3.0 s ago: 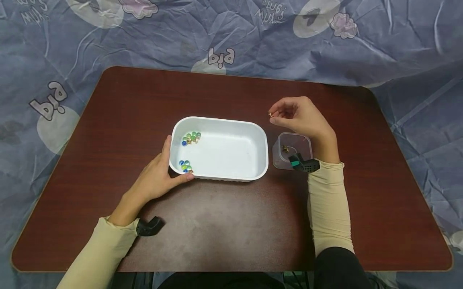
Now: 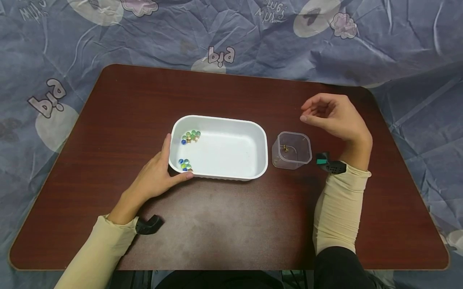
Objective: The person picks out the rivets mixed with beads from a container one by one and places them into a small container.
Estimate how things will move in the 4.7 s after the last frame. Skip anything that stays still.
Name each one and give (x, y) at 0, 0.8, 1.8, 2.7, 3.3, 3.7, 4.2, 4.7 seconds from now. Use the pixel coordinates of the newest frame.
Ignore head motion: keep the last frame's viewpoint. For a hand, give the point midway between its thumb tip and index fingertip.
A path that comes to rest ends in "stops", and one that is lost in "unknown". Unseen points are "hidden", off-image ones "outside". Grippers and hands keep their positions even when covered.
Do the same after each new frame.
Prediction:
right hand: (308, 115) (292, 114) (267, 114) (246, 118) (229, 107) (210, 103) (198, 119) (197, 135)

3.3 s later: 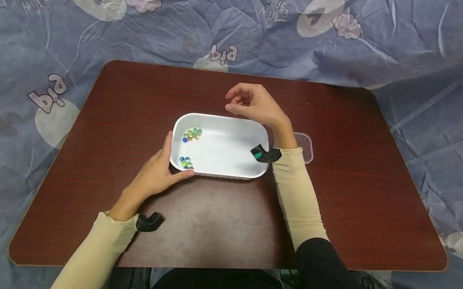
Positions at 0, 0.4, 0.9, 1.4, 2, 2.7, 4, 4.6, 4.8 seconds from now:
right hand: (233, 105) (214, 101) (201, 117) (199, 133) (196, 143) (200, 144) (200, 139) stops

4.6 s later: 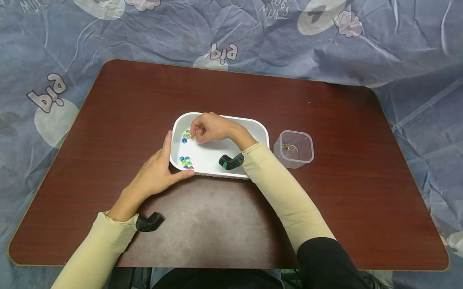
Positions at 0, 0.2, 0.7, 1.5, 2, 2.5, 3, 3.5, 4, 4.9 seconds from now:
small gold rivet: (195, 139) (194, 138) (194, 133) (201, 118) (216, 119) (227, 118) (243, 110) (252, 109) (263, 110) (285, 109)
right hand: (201, 139) (202, 138) (200, 133) (207, 121) (221, 122) (233, 120) (248, 113) (258, 112) (269, 112) (290, 111)

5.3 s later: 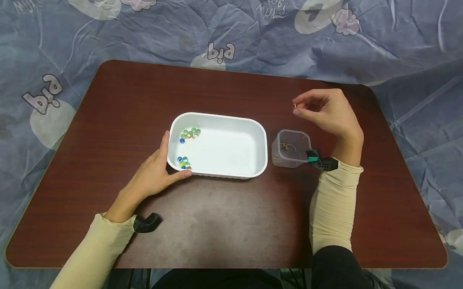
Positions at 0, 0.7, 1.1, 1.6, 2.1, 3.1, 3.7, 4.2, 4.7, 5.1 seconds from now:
small gold rivet: (295, 106) (310, 107) (314, 109) hidden hidden hidden hidden hidden hidden hidden
right hand: (300, 107) (316, 109) (322, 110) (324, 111) (321, 110) (306, 110) (284, 111) (270, 112) (251, 109) (235, 109)

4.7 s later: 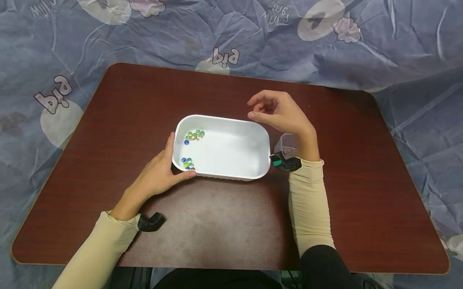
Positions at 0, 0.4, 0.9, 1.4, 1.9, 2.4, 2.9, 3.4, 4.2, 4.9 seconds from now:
right hand: (256, 111) (240, 111) (223, 104) (209, 108) (201, 127) (203, 138) (203, 140) (204, 140) (205, 139) (205, 134)

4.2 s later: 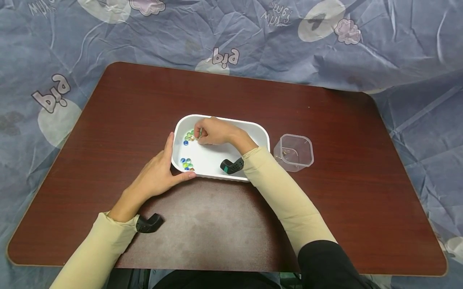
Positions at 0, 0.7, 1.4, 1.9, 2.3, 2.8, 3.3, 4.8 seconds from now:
small gold rivet: (197, 140) (198, 136) (201, 124) (213, 120) (223, 123) (237, 122) (254, 119) (316, 116)
right hand: (204, 139) (205, 135) (208, 126) (218, 123) (229, 125) (243, 124) (261, 121) (321, 118)

